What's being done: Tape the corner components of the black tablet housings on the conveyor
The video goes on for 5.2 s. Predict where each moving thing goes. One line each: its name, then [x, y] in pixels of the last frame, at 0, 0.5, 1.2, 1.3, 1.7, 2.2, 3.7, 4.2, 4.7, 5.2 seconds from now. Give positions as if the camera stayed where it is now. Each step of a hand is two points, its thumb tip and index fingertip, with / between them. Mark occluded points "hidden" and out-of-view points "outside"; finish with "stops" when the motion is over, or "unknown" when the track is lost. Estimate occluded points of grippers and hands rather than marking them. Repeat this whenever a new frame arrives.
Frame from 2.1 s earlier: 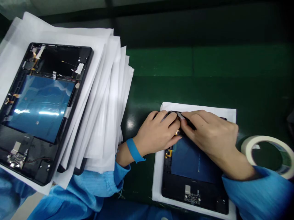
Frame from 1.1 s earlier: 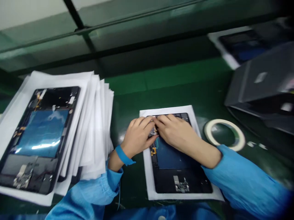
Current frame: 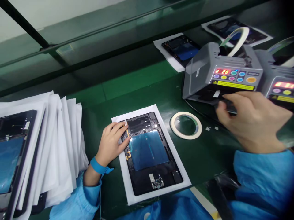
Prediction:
small white tape strip: [217, 94] [218, 94] [162, 126] [165, 128] [165, 126] [162, 128] [159, 136] [158, 130] [158, 131] [162, 126]
left hand: [128, 135]/[128, 127] [128, 136]/[129, 127] [160, 129]/[154, 129] [160, 127]/[156, 128] [160, 124]/[155, 126] [157, 125]/[155, 130] [154, 127]/[153, 131] stops
right hand: [217, 101]/[222, 97] [218, 97]/[221, 98] [166, 129]/[160, 125] [167, 129]/[161, 124] [167, 127]/[161, 122] [164, 126]/[159, 121] [162, 132]/[158, 127] [161, 129]/[157, 125] [162, 131]/[157, 127] [164, 127]/[159, 123]

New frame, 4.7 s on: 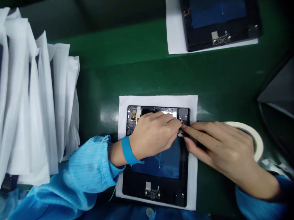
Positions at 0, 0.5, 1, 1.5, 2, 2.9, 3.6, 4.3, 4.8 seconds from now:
black tablet housing: [220, 12] [220, 12] [220, 12] [220, 12] [220, 12] [220, 12] [220, 12] [123, 28] [112, 31]
white protective sheet: [175, 28] [175, 28] [175, 28] [175, 28] [175, 28] [175, 28] [175, 28] [93, 35] [87, 37]
small white tape strip: [181, 134] [192, 131] [184, 123] [183, 122] [183, 122] [179, 124] stops
left hand: [178, 126]/[172, 131] [177, 126]/[172, 130] [177, 125]/[173, 130] [178, 125]/[172, 131] [177, 127]/[173, 130] [149, 134]/[147, 135] [152, 135]/[147, 136] [151, 140]/[148, 137] [151, 139]/[146, 138]
right hand: [186, 135]/[183, 129] [194, 132]/[191, 126] [189, 124]/[190, 121] [185, 124]/[189, 121] [185, 128]/[185, 126] [178, 99]/[179, 92] [182, 128]/[185, 122] [136, 62]/[140, 55] [132, 61]/[134, 62]

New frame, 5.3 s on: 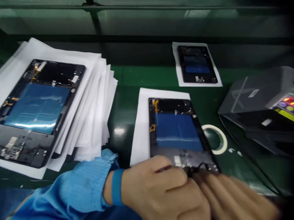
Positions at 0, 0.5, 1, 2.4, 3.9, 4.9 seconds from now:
black tablet housing: [178, 133] [172, 144] [174, 147] [173, 149] stops
white protective sheet: [142, 131] [144, 120] stops
small white tape strip: hidden outside hidden [157, 114] [159, 113] [159, 113]
small white tape strip: [266, 122] [266, 122] [266, 122] hidden [190, 127] [191, 134]
left hand: [197, 191]/[191, 185] [170, 168]/[167, 164] [164, 144]/[159, 139] [159, 131]/[155, 121] [186, 130]/[177, 128] [190, 122]/[184, 125]

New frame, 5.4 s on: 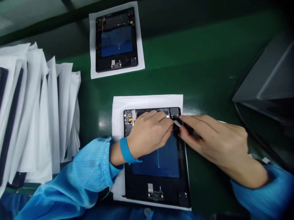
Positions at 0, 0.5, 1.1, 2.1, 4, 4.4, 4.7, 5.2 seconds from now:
black tablet housing: [156, 156] [156, 156] [156, 156] [156, 156] hidden [56, 54] [57, 57] [53, 52]
black tablet housing: [116, 40] [116, 40] [116, 40] [116, 40] hidden [53, 54] [54, 57] [51, 51]
left hand: [173, 125]/[168, 128] [172, 126]/[168, 128] [172, 125]/[167, 129] [172, 125]/[167, 129] [146, 145]/[141, 142] stops
right hand: [183, 126]/[181, 119] [181, 125]/[179, 122] [179, 124]/[177, 123] [178, 124]/[179, 125] unknown

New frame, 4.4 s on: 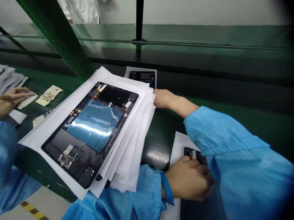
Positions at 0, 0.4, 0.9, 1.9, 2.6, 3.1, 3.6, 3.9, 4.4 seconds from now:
black tablet housing: [142, 80] [141, 82] [140, 78] hidden [224, 210] outside [220, 212] stops
black tablet housing: [142, 80] [141, 82] [140, 78] hidden [228, 214] outside [226, 215] [220, 212] [220, 212]
white protective sheet: [127, 73] [127, 73] [127, 73] [167, 82] [179, 211] stops
small white tape strip: hidden hidden hidden hidden hidden hidden outside [225, 162] [202, 153]
left hand: [213, 188]/[200, 182] [213, 188]/[202, 181] [214, 190]/[200, 181] [200, 111]/[188, 104] outside outside [211, 197]/[205, 184] [201, 181]/[196, 158] [201, 180]/[196, 159]
right hand: [147, 107]/[147, 100] [152, 104]/[153, 99] [149, 98]/[150, 93] unknown

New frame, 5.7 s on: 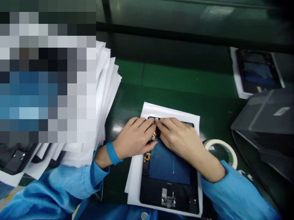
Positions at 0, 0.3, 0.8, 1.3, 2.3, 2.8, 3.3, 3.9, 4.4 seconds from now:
small white tape strip: outside outside outside outside [191, 141] [193, 148] [190, 148] stops
left hand: [155, 140]/[155, 126] [156, 135]/[160, 122] [157, 134]/[160, 121] [156, 134]/[159, 122] [159, 138]/[160, 130] [196, 141]/[185, 139] [194, 136]/[186, 137] [193, 136]/[186, 137] [191, 136]/[185, 137]
right hand: [162, 128]/[156, 121] [206, 154]/[200, 146] [285, 150]/[292, 143] [281, 149]/[292, 146] [198, 143]/[198, 136] [197, 146]/[195, 134] [197, 148]/[194, 136] [194, 147]/[193, 134] [195, 148]/[195, 137]

